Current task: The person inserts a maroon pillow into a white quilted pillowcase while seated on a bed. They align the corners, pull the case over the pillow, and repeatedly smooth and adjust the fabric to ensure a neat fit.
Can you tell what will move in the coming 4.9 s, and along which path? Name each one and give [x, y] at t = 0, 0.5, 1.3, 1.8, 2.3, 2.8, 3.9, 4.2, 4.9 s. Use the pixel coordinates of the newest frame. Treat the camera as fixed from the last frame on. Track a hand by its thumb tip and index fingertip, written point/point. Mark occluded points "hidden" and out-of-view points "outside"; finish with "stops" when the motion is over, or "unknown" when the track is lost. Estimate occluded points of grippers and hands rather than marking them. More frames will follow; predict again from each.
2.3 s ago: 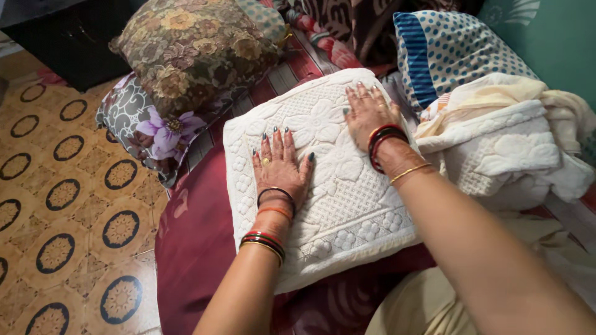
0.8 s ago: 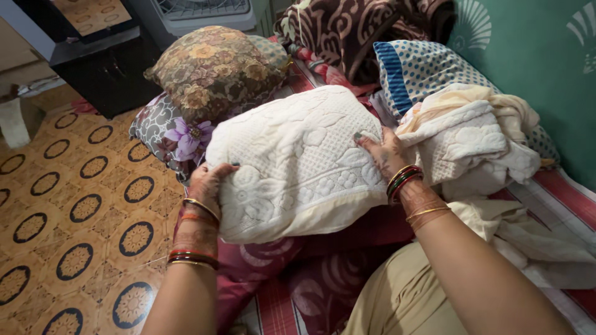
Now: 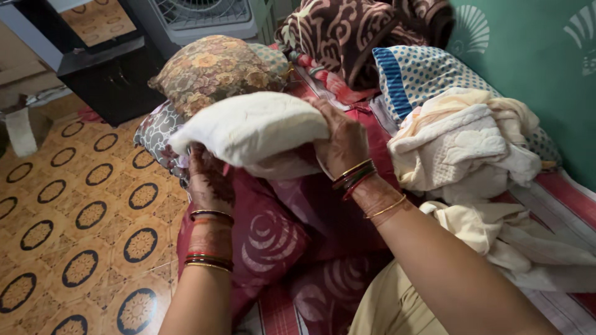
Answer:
white quilted pillowcase: [253, 132] [309, 107] [307, 171] stops
maroon pillow: hidden [324, 126] [343, 190] stops
left hand: [190, 149]/[202, 132] [268, 139]/[253, 114] [324, 188]/[329, 180] [312, 183]/[286, 158] [312, 184]/[288, 159] [312, 184]/[287, 158] [255, 166]/[234, 153] [273, 157]/[252, 133] [276, 174]/[251, 156]
right hand: [319, 136]/[312, 101] [374, 111]/[361, 112] [354, 124]/[382, 95] [328, 158]/[328, 133] [303, 146]/[301, 120] [367, 133]/[380, 114] [311, 164]/[305, 138] [312, 163]/[307, 138] [329, 157]/[336, 130]

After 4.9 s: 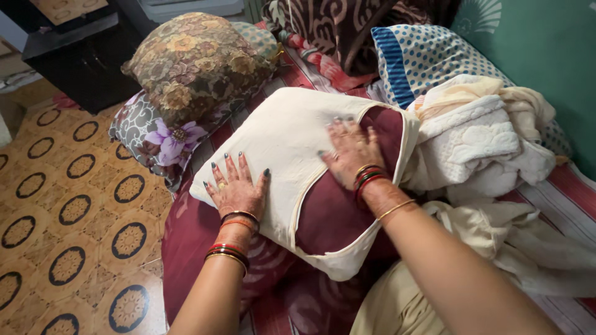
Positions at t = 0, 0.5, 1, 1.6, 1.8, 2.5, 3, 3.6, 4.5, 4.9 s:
white quilted pillowcase: [304, 172] [305, 176] [297, 174] [298, 176] [302, 177] [290, 152] [288, 156] [291, 158] [298, 164] [300, 162]
maroon pillow: [335, 191] [338, 193] [335, 189] [340, 182] [345, 178] [297, 169] [295, 171] [295, 178] [312, 180] [311, 178]
left hand: [266, 174]/[238, 153] [281, 199]/[258, 172] [308, 207]/[287, 176] [371, 258]/[363, 216] [356, 262]/[354, 225] [263, 224]/[264, 213] [249, 230]/[237, 224] [229, 214]/[226, 213] [216, 208]/[214, 203] [225, 216]/[229, 210]
right hand: [323, 154]/[330, 124] [317, 183]/[306, 158] [359, 158]/[365, 133] [369, 196]/[369, 179] [374, 232]/[376, 215] [347, 212]/[351, 197] [373, 188]/[374, 167] [361, 180]/[367, 160] [235, 207]/[237, 203] [246, 222]/[245, 216]

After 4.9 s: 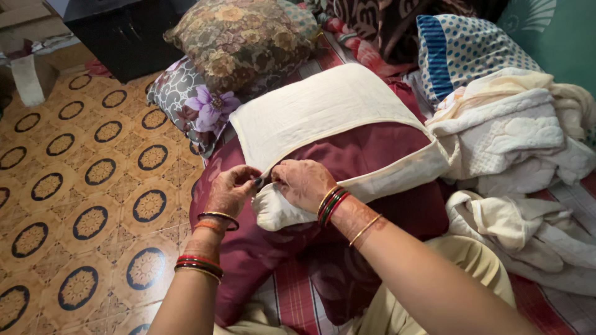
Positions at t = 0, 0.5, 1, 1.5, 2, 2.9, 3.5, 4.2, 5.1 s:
maroon pillow: [343, 152] [343, 151] [345, 151] [344, 151] [344, 149] [356, 142] [356, 141] [357, 146] [343, 159]
left hand: [255, 181]/[259, 175] [263, 194]/[266, 188] [267, 191]/[266, 190] [264, 184]/[262, 183] [272, 184]/[272, 182] [274, 177]/[280, 171] [280, 167]/[277, 164] [298, 170]/[282, 141] [309, 177]/[291, 148]
right hand: [278, 186]/[277, 180] [271, 182]/[269, 175] [274, 189]/[273, 182] [277, 191]/[274, 186] [287, 188]/[284, 180] [302, 166]/[298, 159] [305, 162]/[297, 155] [292, 158]/[280, 129] [399, 113]/[418, 88]

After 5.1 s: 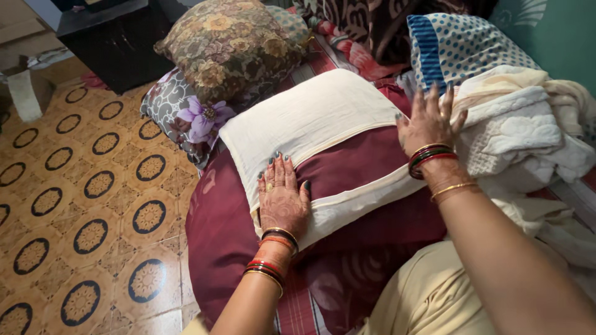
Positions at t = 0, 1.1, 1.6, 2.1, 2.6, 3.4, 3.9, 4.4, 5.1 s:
white quilted pillowcase: [321, 149] [319, 147] [325, 149] [327, 144] [324, 147] [326, 147] [328, 147] [304, 137] [293, 104]
maroon pillow: [340, 166] [337, 167] [325, 171] [339, 161] [337, 170] [340, 156] [344, 155] [331, 120] hidden
left hand: [306, 185]/[286, 157] [303, 174]/[287, 150] [283, 158]/[281, 155] [283, 150]/[281, 144] [293, 165]/[291, 160] [296, 186]/[286, 181] [273, 187]/[268, 178] [252, 169]/[209, 144] [205, 143]/[187, 141]
right hand: [395, 116]/[414, 90] [383, 143]/[381, 128] [337, 169]/[330, 157] [293, 156]/[298, 145] [377, 148]/[388, 132] [383, 181]/[381, 163] [315, 217]/[296, 185] [339, 165]/[335, 127] [450, 46]/[418, 38]

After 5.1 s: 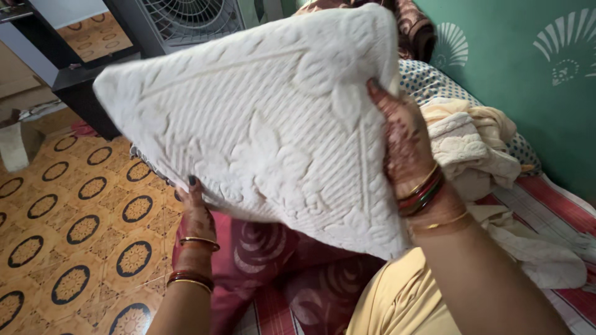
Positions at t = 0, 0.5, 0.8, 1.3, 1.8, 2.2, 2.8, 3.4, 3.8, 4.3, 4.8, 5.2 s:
white quilted pillowcase: [270, 135] [303, 201] [301, 207] [302, 205] [300, 207] [302, 209] stops
left hand: [195, 175]/[178, 175] [226, 190]/[203, 191] [254, 190]/[232, 168] [268, 201]/[259, 178] [269, 201]/[258, 179] unknown
right hand: [374, 85]/[354, 80] [359, 139]/[352, 145] [327, 132]/[353, 101] [294, 204]/[281, 178] [320, 173]/[324, 146] [340, 142]/[356, 120] [322, 160]/[331, 136] [293, 182]/[292, 156] [300, 181]/[297, 154] [300, 181]/[297, 155] [300, 182]/[299, 159] [282, 165]/[289, 138]

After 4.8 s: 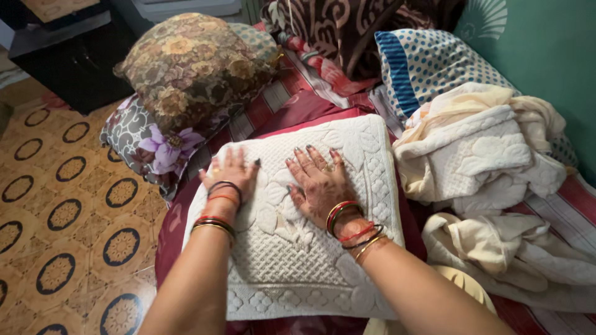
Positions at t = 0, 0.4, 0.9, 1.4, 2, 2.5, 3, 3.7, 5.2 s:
left hand: [258, 164]/[241, 146] [248, 176]/[224, 154] [256, 190]/[241, 160] [252, 189]/[235, 164] [249, 200]/[234, 173] [287, 228]/[278, 196] [223, 235]/[206, 208] [221, 235]/[195, 212] [240, 202]/[202, 179]
right hand: [293, 189]/[292, 161] [271, 170]/[279, 136] [309, 147]/[318, 126] [357, 104]/[373, 84] [366, 159]/[379, 131] [292, 222]/[288, 186] [380, 184]/[391, 153] [275, 249]/[276, 209] [334, 215]/[339, 178]

